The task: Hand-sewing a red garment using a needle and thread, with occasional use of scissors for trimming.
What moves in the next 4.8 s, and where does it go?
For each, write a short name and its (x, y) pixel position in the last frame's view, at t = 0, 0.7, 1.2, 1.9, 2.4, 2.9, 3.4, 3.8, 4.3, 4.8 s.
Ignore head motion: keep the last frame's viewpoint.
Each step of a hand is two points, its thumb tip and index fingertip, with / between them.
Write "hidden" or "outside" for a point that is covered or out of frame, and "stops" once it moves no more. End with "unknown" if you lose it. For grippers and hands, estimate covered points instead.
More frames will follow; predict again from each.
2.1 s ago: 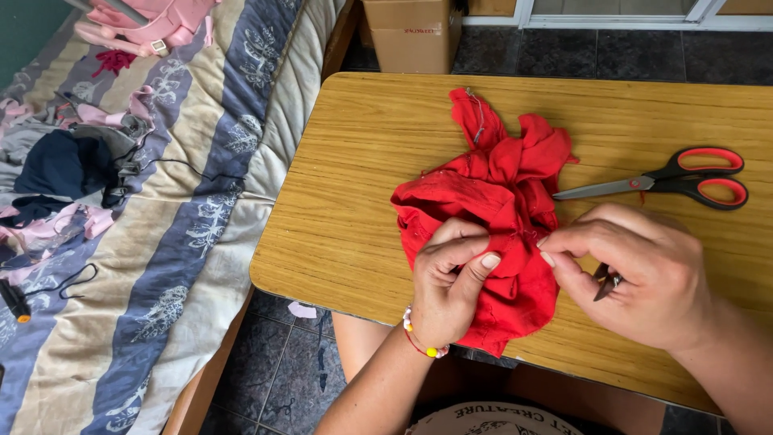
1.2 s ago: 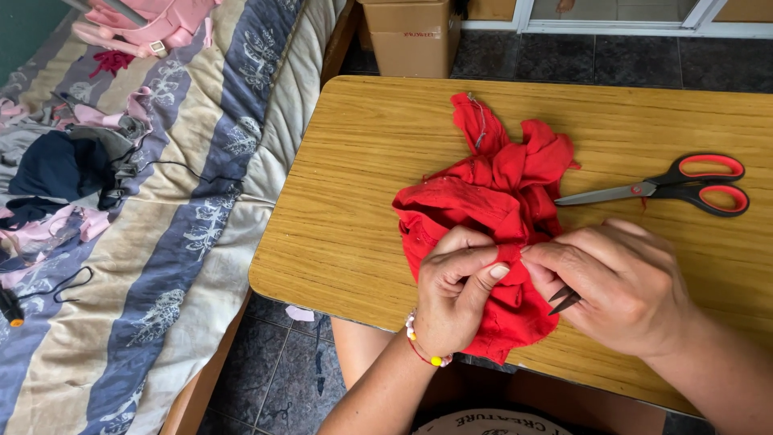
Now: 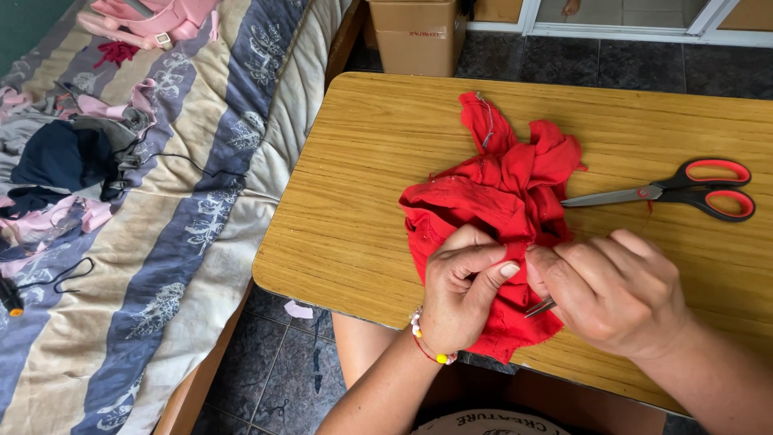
small dark metal thread snips: (541, 307) (571, 310) (541, 305) (550, 310) (565, 307) (570, 310) (541, 306) (600, 322) (554, 315) (637, 279)
right hand: (531, 259)/(541, 256) (545, 261)/(540, 252) (534, 264)/(547, 266) (534, 263)/(535, 254) (569, 250)/(566, 272) (547, 260)/(537, 255) (534, 265)/(544, 260) (565, 268)/(568, 270) (549, 258)/(540, 263) (565, 261)/(566, 230)

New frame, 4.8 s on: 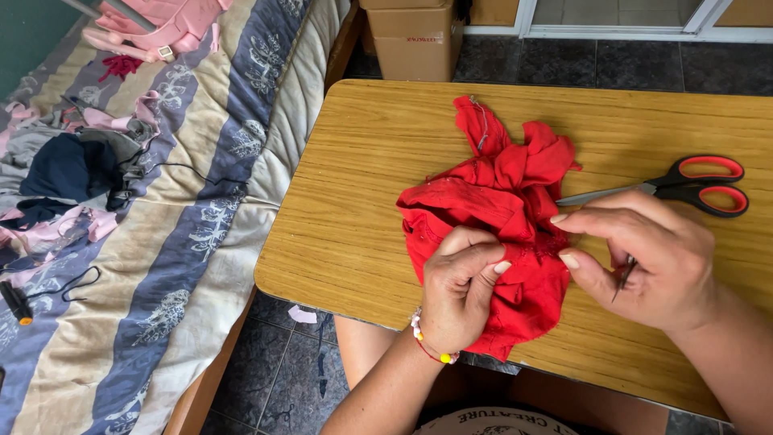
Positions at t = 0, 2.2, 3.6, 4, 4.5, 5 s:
red garment: (490, 222) (494, 226) (499, 233) (482, 258) (418, 268) (487, 218)
small dark metal thread snips: (626, 274) (655, 237) hidden (473, 216) (486, 112) (669, 143)
left hand: (500, 258)/(512, 254) (493, 259)/(500, 255) (485, 265)/(461, 267) (469, 297)/(446, 298) (413, 344)/(424, 340) (375, 266)/(384, 265)
right hand: (556, 259)/(556, 228) (584, 248)/(575, 199) (736, 103)/(732, 84) (487, 217)/(434, 241) (430, 145)/(420, 152) (614, 161)/(603, 171)

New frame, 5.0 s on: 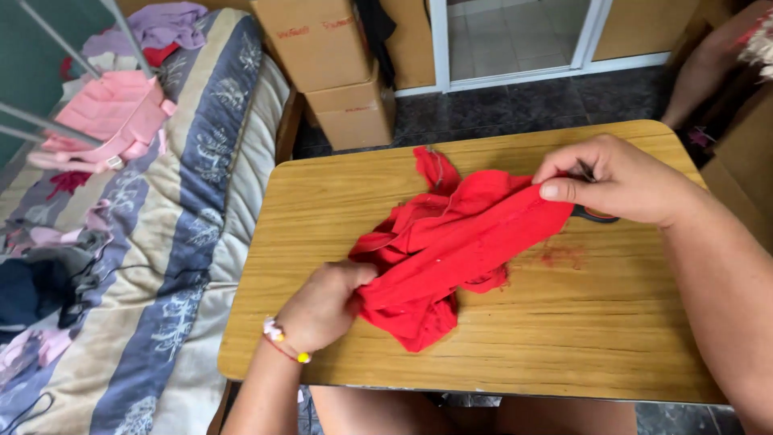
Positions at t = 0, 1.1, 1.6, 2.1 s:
red garment: (447, 248) (477, 239) stops
small dark metal thread snips: (583, 170) (611, 276) (558, 288) (683, 268)
left hand: (353, 302)/(361, 300) (501, 265)/(510, 268) (507, 272)/(513, 277) (506, 273)/(510, 276)
right hand: (544, 189)/(539, 197) (551, 257)/(563, 252) (521, 280)/(530, 280) (625, 238)/(633, 238)

